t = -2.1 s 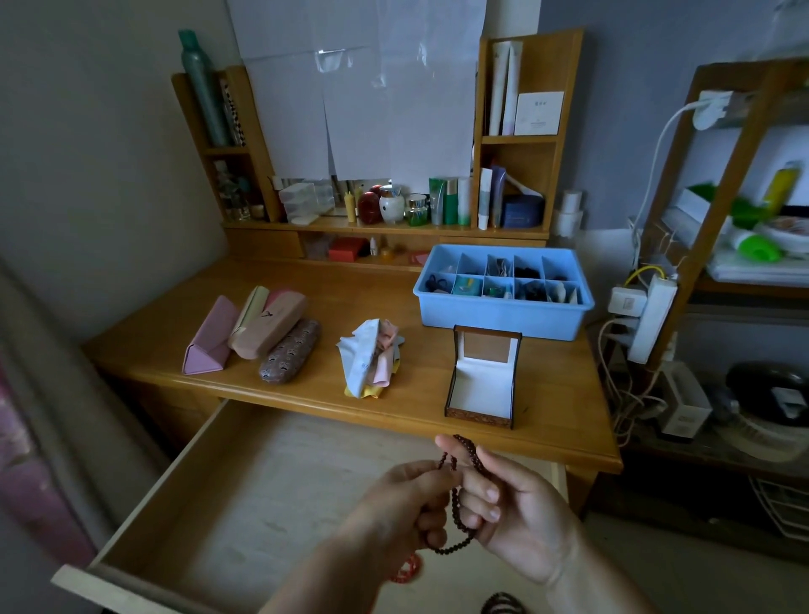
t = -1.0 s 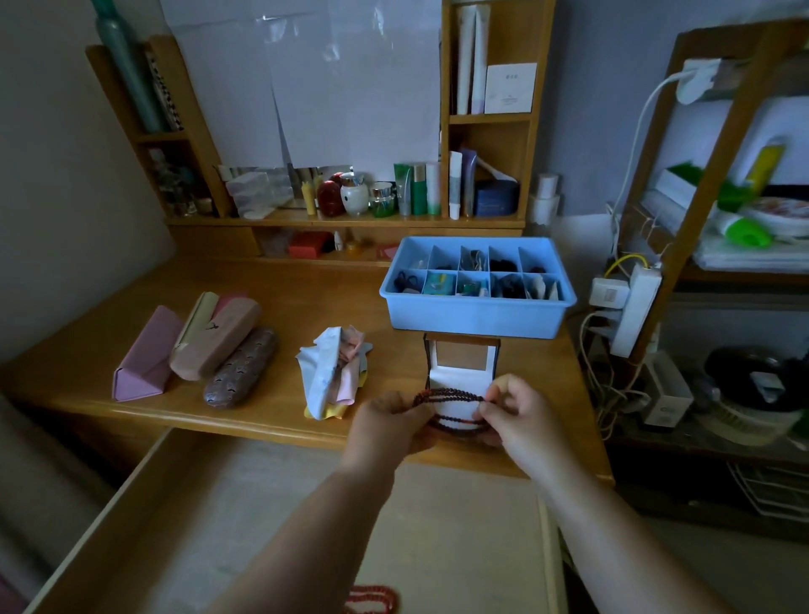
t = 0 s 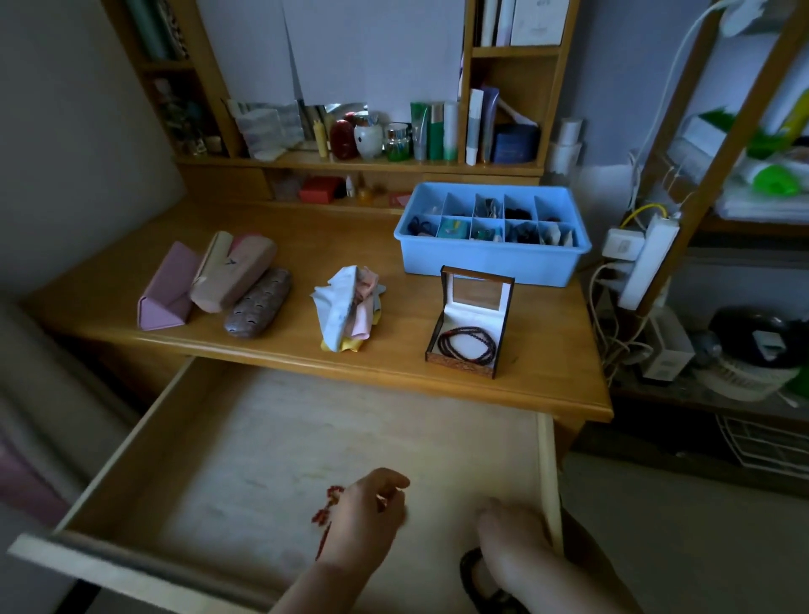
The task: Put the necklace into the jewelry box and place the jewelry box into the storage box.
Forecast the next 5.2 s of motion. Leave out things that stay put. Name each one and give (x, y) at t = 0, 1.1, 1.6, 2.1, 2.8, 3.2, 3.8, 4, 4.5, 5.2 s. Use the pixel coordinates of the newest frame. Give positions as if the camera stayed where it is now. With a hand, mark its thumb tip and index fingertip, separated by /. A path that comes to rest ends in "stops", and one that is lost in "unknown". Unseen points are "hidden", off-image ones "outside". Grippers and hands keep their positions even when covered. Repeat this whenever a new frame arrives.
dark bead necklace: (480, 582) (381, 444) (364, 431) (397, 493) (361, 433) (442, 429) (405, 427) (417, 431) (448, 427) (453, 419)
left hand: (398, 492)/(412, 491) (180, 423)/(185, 413) (160, 398)/(193, 426) (360, 431)/(331, 442) (218, 394)/(215, 406) (439, 425)/(419, 427) (288, 395)/(287, 417) (380, 392)/(357, 416) (366, 389)/(359, 393) (456, 442)/(465, 439)
right hand: (481, 524)/(479, 515) (564, 405)/(559, 417) (539, 381)/(527, 373) (493, 367)/(483, 382) (498, 388)/(500, 411) (445, 378)/(415, 396) (516, 386)/(515, 396) (488, 378)/(475, 373) (476, 384)/(478, 409) (461, 382)/(436, 394)

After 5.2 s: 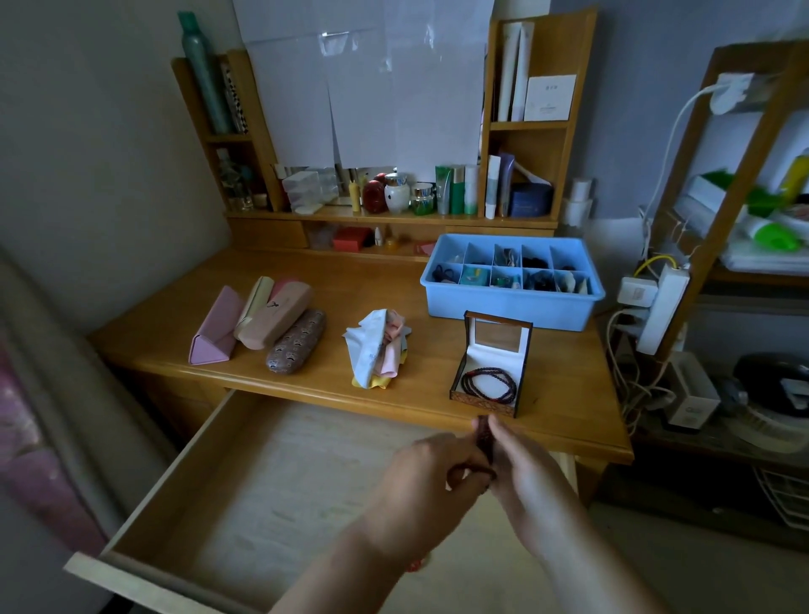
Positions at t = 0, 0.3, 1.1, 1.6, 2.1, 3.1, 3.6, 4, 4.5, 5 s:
dark bead necklace: (478, 453) (465, 480) (483, 437) (491, 364) (488, 381) stops
red bead necklace: (416, 563) (416, 563) (416, 563) (416, 563) (416, 563) (405, 509) (395, 495) (438, 487) (443, 489) (471, 496)
left hand: (482, 474)/(490, 472) (467, 438)/(476, 428) (456, 431)/(452, 419) (472, 365)/(479, 357) (383, 508)/(392, 500) (351, 410)/(361, 424) (321, 480)/(329, 466) (406, 424)/(414, 418) (376, 462)/(376, 472) (449, 434)/(433, 458)
right hand: (485, 418)/(462, 429) (469, 449)/(456, 448) (496, 441)/(501, 425) (501, 368)/(500, 367) (464, 538)/(467, 541) (457, 515)/(456, 524) (483, 473)/(485, 480) (451, 463)/(438, 484) (514, 429)/(503, 431) (486, 441)/(486, 472)

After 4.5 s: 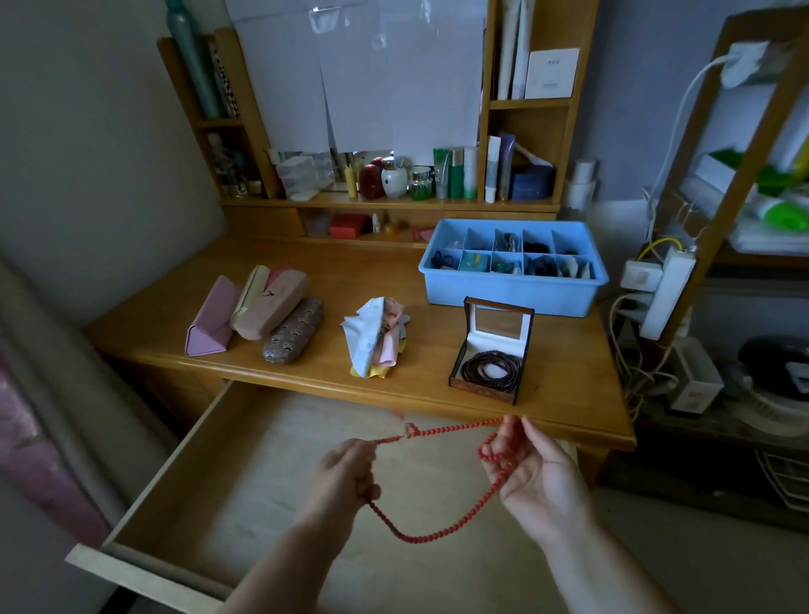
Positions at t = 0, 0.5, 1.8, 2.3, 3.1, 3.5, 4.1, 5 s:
dark bead necklace: (489, 370) (489, 370) (489, 370) (489, 370) (489, 370) (489, 370) (489, 370) (483, 408)
red bead necklace: (442, 479) (470, 486) (454, 469) (432, 476) (490, 355) (490, 365) (490, 365) (458, 413)
wooden jewelry box with window lid: (492, 353) (492, 353) (492, 353) (492, 353) (492, 353) (492, 353) (489, 348) (463, 388)
left hand: (375, 452)/(374, 463) (448, 424)/(432, 448) (460, 457)/(456, 428) (406, 460)/(401, 443) (474, 343)/(469, 341) (458, 342)/(459, 334) (457, 362)/(457, 371) (435, 364)/(440, 393)
right hand: (515, 417)/(503, 420) (486, 430)/(487, 462) (454, 460)/(434, 451) (449, 498)/(437, 472) (503, 352)/(509, 347) (519, 369)/(531, 353) (491, 378)/(518, 332) (470, 375)/(473, 372)

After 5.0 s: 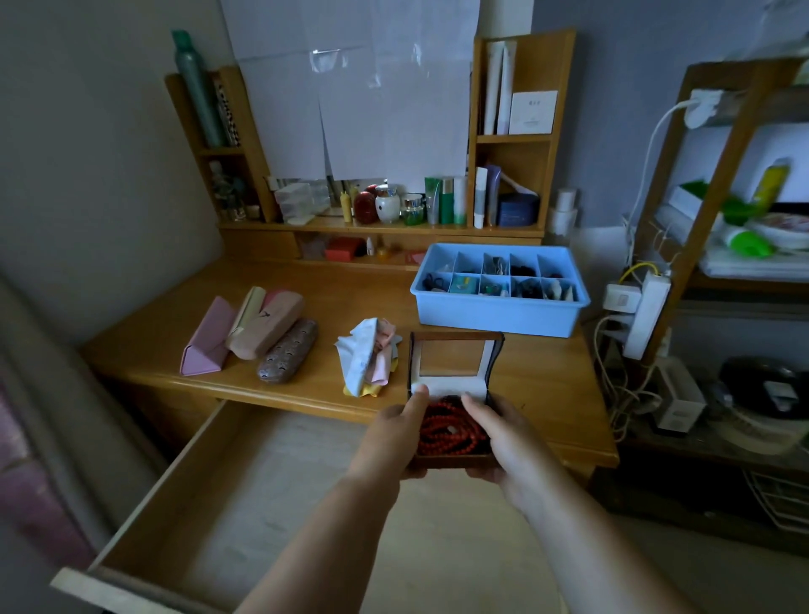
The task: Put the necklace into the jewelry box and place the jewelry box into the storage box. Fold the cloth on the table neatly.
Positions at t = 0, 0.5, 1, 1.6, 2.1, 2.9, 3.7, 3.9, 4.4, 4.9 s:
dark bead necklace: (470, 424) (485, 434) (478, 462) hidden hidden hidden hidden hidden hidden hidden
red bead necklace: (446, 429) (450, 438) (442, 468) (464, 409) (479, 371) hidden hidden hidden hidden hidden
wooden jewelry box with window lid: (451, 405) (457, 413) (451, 443) (475, 436) (485, 371) (474, 271) (467, 272) stops
light blue cloth: (356, 353) (356, 353) (356, 353) (356, 353) (356, 353) hidden (401, 340) (412, 343) (393, 323) (468, 361)
pile of pink, grey and yellow cloths: (380, 358) (380, 358) (380, 358) (380, 358) (380, 358) hidden (429, 349) (438, 348) (393, 363) (402, 333)
left hand: (424, 382)/(429, 410) (424, 387)/(430, 417) (460, 382)/(455, 341) (486, 463)/(481, 410) (485, 404)/(474, 329) (476, 287)/(464, 261) (434, 385)/(434, 347) (428, 357)/(406, 332) (373, 313)/(379, 325) (450, 318)/(449, 341)
right hand: (458, 393)/(461, 390) (489, 396)/(424, 413) (480, 414)/(408, 438) (506, 395)/(436, 414) (513, 343)/(471, 359) (484, 366)/(484, 363) (481, 376)/(480, 367) (451, 386)/(457, 351) (397, 367)/(395, 342) (489, 332)/(473, 331)

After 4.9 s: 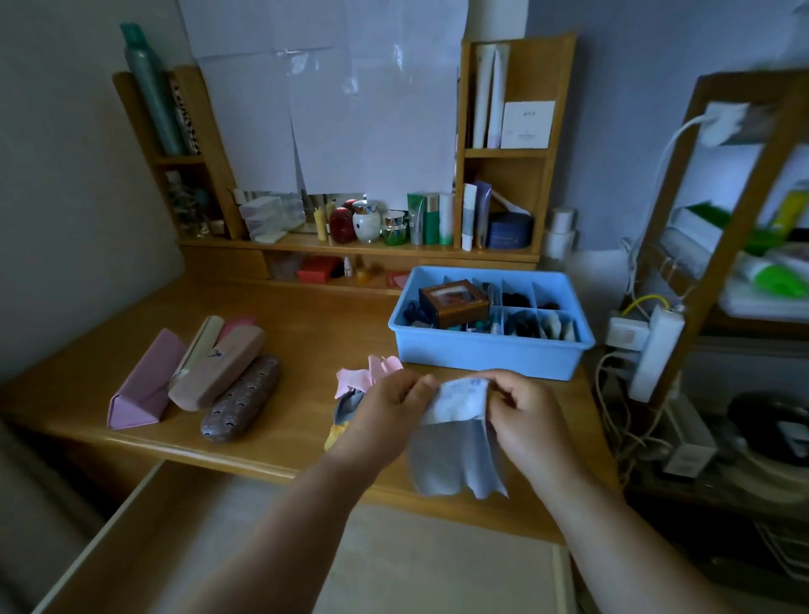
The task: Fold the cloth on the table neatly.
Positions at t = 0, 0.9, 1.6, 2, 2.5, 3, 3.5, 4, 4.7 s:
light blue cloth: (454, 434) (513, 461) (522, 451) (506, 398) (488, 449) (477, 441) (478, 442) (480, 447) (477, 449)
left hand: (432, 373)/(431, 402) (473, 424)/(478, 435) (442, 386)/(452, 395) (445, 413)/(456, 410) (431, 434)/(420, 458) (425, 418)/(420, 434) (442, 423)/(453, 397) (442, 469)/(444, 417) (418, 481)/(417, 492)
right hand: (480, 390)/(461, 391) (488, 412)/(504, 422) (547, 384)/(553, 390) (544, 428)/(549, 426) (527, 435)/(528, 444) (510, 413)/(511, 424) (498, 421)/(494, 400) (505, 462)/(505, 414) (527, 481)/(522, 480)

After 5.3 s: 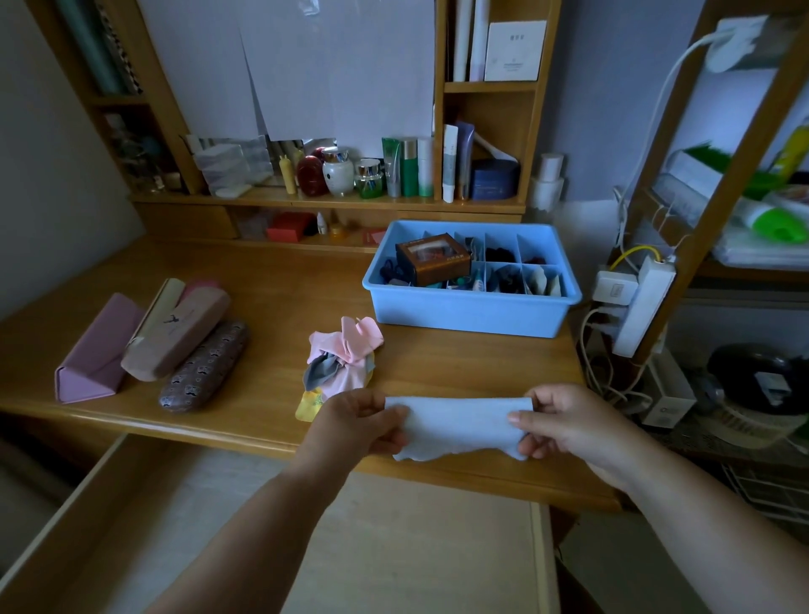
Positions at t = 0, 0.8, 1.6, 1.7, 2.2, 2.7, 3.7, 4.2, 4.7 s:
light blue cloth: (458, 425) (460, 405) (472, 436) (473, 428) (474, 427) (441, 395) (455, 420) stops
left hand: (403, 409)/(397, 419) (461, 399)/(462, 399) (453, 394)/(466, 407) (446, 392)/(441, 386) (470, 435)/(475, 389) (441, 387)/(423, 354) (412, 453)/(435, 444) (406, 489)/(437, 456) (415, 475)/(438, 455)
right hand: (506, 416)/(512, 426) (469, 394)/(456, 397) (496, 395)/(491, 405) (495, 390)/(491, 399) (480, 390)/(481, 398) (454, 372)/(455, 379) (502, 431)/(484, 435) (456, 408)/(457, 365) (467, 392)/(474, 347)

